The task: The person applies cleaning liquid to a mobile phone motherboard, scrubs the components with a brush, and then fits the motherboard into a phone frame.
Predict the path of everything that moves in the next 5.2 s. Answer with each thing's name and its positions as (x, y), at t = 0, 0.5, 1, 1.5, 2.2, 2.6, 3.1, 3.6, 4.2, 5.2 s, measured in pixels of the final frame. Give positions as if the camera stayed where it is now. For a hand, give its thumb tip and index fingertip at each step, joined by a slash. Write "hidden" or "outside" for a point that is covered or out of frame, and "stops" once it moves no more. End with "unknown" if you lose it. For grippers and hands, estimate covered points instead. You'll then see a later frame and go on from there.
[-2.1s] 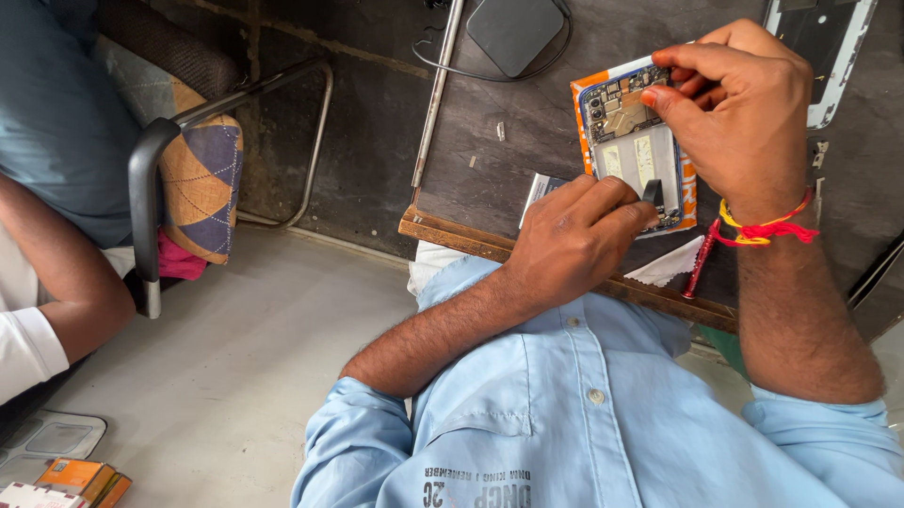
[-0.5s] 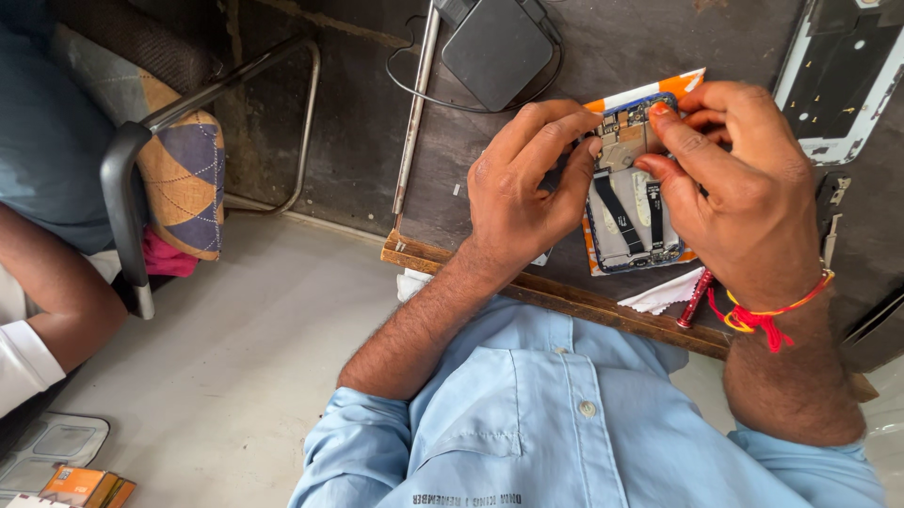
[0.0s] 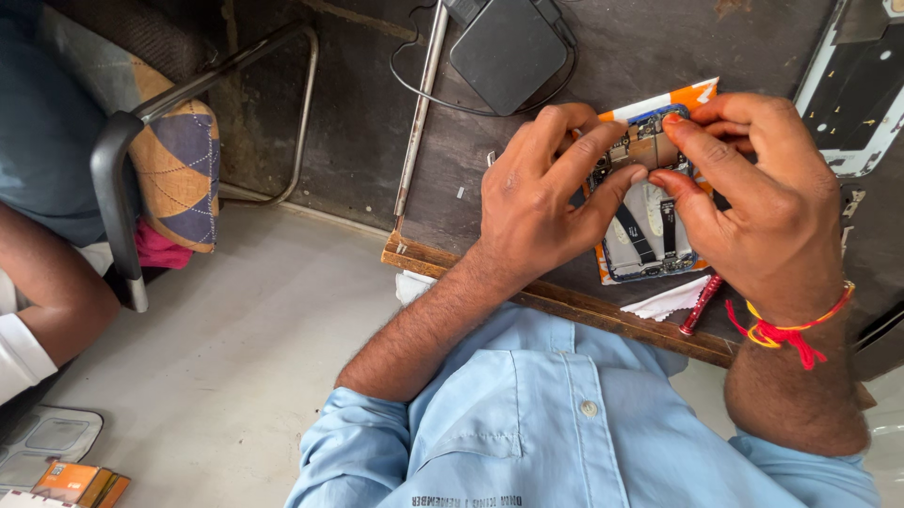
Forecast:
phone motherboard: (643, 147) (637, 147) (637, 157) (663, 181) (658, 193) (667, 185) (658, 186) (649, 187) (652, 176) (620, 155)
blue phone frame: (646, 195) (638, 193) (646, 200) (669, 210) (657, 219) (667, 217) (657, 226) (649, 229) (647, 222) (631, 209)
left hand: (639, 171)/(618, 129) (629, 183)/(608, 124) (621, 197)/(611, 125) (669, 218)/(651, 139) (657, 207)/(649, 158) (651, 216)/(643, 149) (638, 203)/(628, 149) (639, 208)/(622, 144) (626, 213)/(601, 155) (605, 183)/(591, 125)
right hand: (655, 174)/(673, 118) (657, 169)/(688, 105) (650, 178)/(682, 108) (711, 158)/(706, 130) (703, 169)/(702, 147) (715, 165)/(721, 136) (672, 179)/(694, 132) (652, 179)/(680, 134) (660, 171)/(694, 123) (628, 187)/(651, 118)

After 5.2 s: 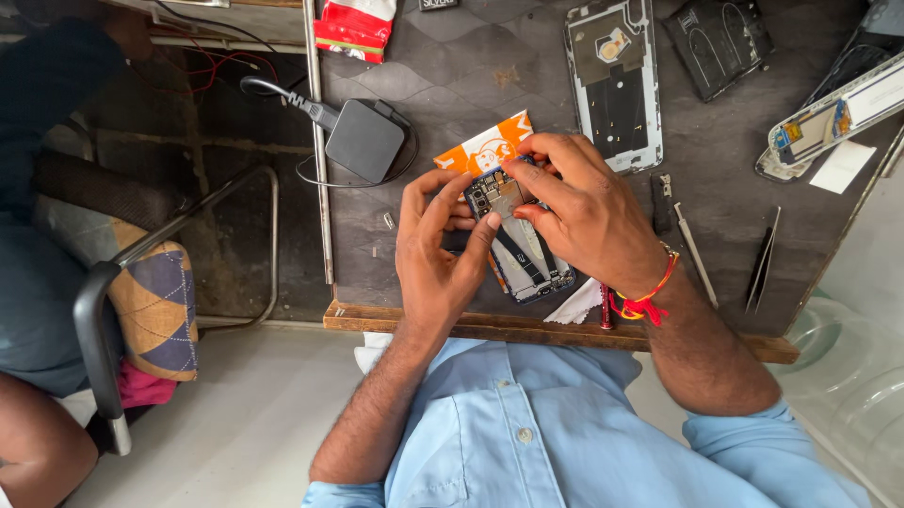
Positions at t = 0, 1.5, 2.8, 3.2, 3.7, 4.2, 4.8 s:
phone motherboard: (499, 195) (536, 234) (519, 210) stops
blue phone frame: (518, 233) (534, 253) (528, 248) stops
left hand: (495, 217)/(472, 177) (517, 253)/(490, 211) (503, 237)/(489, 201) (507, 237)/(493, 199) (494, 229)/(490, 192) (498, 226)/(492, 194) (506, 241)/(494, 193)
right hand: (515, 217)/(508, 165) (549, 233)/(555, 213) (540, 230)/(523, 191) (537, 232)/(516, 197) (562, 202)/(540, 181) (551, 224)/(533, 179) (552, 229)/(537, 181)

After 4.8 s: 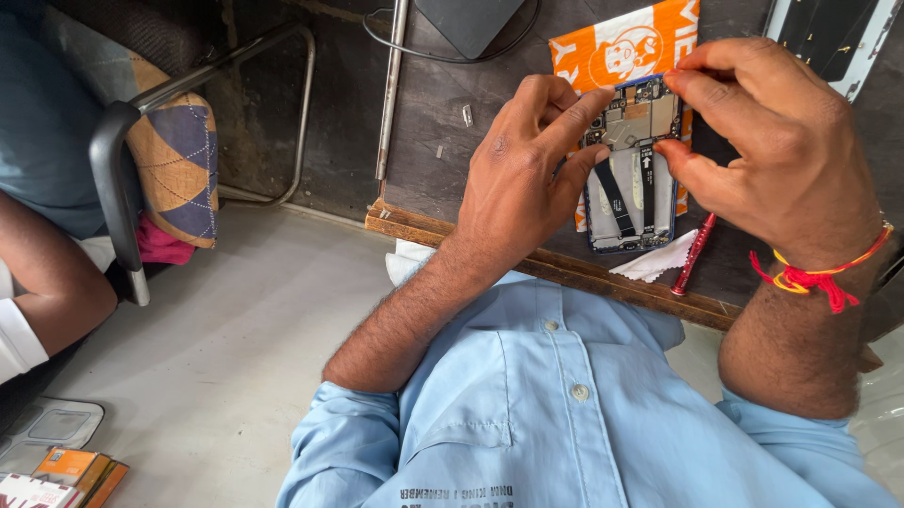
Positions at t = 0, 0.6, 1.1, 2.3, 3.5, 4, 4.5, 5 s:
phone motherboard: (636, 113) (631, 118) (633, 110) (638, 113) (647, 89) (660, 75) (670, 58) (676, 52)
blue phone frame: (633, 165) (630, 168) (631, 160) (642, 160) (644, 137) (656, 129) (665, 113) (670, 108)
left hand: (601, 158)/(607, 89) (607, 159)/(609, 94) (608, 154)/(606, 88) (607, 147)/(606, 79) (613, 139)/(617, 56) (612, 84)/(633, 37) (621, 67)/(641, 24) (635, 93)/(651, 10)
right hand: (666, 152)/(677, 78) (661, 152)/(669, 88) (664, 133)/(673, 86) (663, 136)/(684, 54) (705, 67)/(709, 26) (677, 126)/(707, 110) (676, 148)/(696, 111) (656, 151)/(701, 100)

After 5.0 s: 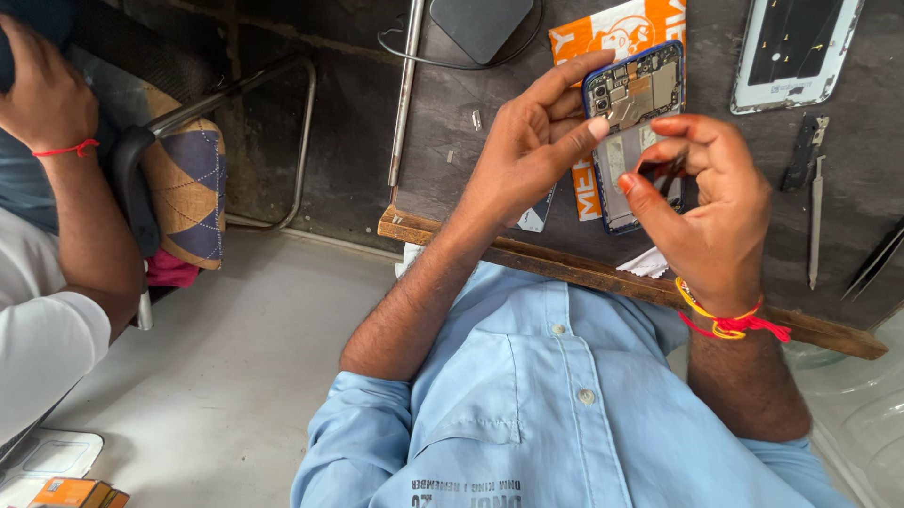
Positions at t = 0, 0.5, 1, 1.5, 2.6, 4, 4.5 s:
phone motherboard: (636, 89) (639, 91) (626, 97) (617, 95) (622, 98) (639, 90) (606, 99)
blue phone frame: (636, 137) (639, 140) (628, 147) (621, 144) (623, 145) (623, 148) (595, 150)
left hand: (603, 125)/(611, 54) (606, 133)/(612, 57) (611, 152)/(604, 64) (602, 139)/(588, 63) (597, 136)/(572, 53) (596, 147)/(589, 35) (580, 150)/(567, 52)
right hand: (627, 176)/(662, 129) (679, 124)/(702, 101) (655, 134)/(673, 117) (652, 132)/(666, 104) (652, 102)/(668, 84) (674, 105)/(694, 71) (596, 136)/(608, 69)

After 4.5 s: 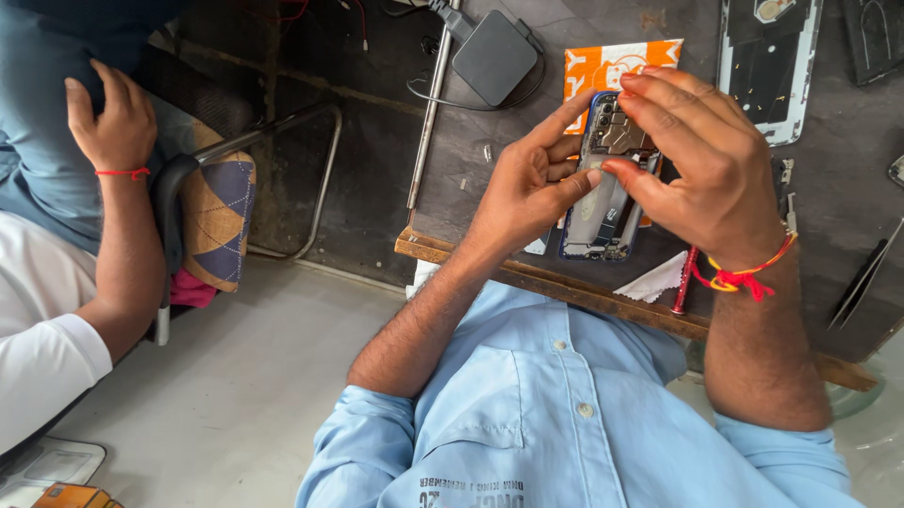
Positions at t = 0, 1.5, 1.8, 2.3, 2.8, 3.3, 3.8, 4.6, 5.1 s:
phone motherboard: (626, 128) (619, 133) (625, 132) (622, 113) (633, 106) (658, 172) (640, 168) (702, 128) (706, 131)
blue phone frame: (610, 176) (608, 183) (614, 182) (621, 166) (623, 154) (626, 149) (626, 149) (619, 159) (608, 159)
left hand: (598, 174)/(589, 89) (601, 176)/(592, 98) (605, 177)/(596, 98) (602, 161)/(586, 88) (611, 161)/(583, 84) (632, 203)/(597, 115) (602, 194)/(584, 130) (614, 187)/(576, 185) (595, 162)/(587, 129)
right hand: (615, 160)/(629, 103) (618, 148)/(627, 105) (627, 144)/(638, 106) (622, 142)/(627, 118) (672, 116)/(656, 96) (687, 195)/(687, 178) (654, 202)/(657, 187) (743, 130)/(750, 109) (750, 131)/(755, 113)

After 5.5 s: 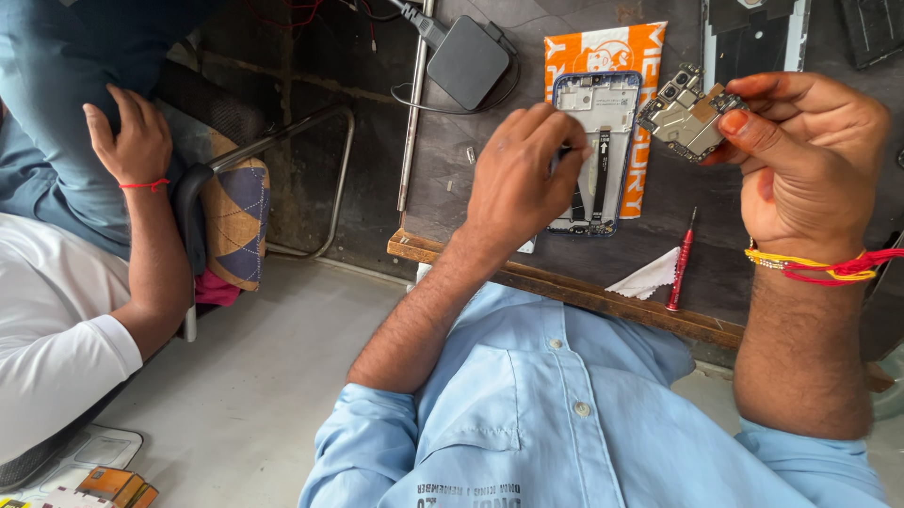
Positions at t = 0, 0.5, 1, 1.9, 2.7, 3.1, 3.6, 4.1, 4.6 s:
phone motherboard: (689, 114) (688, 105) (670, 128) (769, 133) (610, 120) stops
blue phone frame: (590, 152) (592, 151) (601, 153) (608, 161) stops
left hand: (586, 149)/(579, 138) (607, 153)/(606, 129) (589, 202)/(603, 191) (595, 222)/(613, 210) stops
right hand: (732, 112)/(739, 96) (730, 103)/(737, 86) (677, 146)/(689, 102) (798, 113)/(808, 95) (643, 139)/(636, 143) (642, 128)/(635, 140) (642, 127)/(636, 143) (638, 130)/(633, 133) (628, 142)/(616, 124)

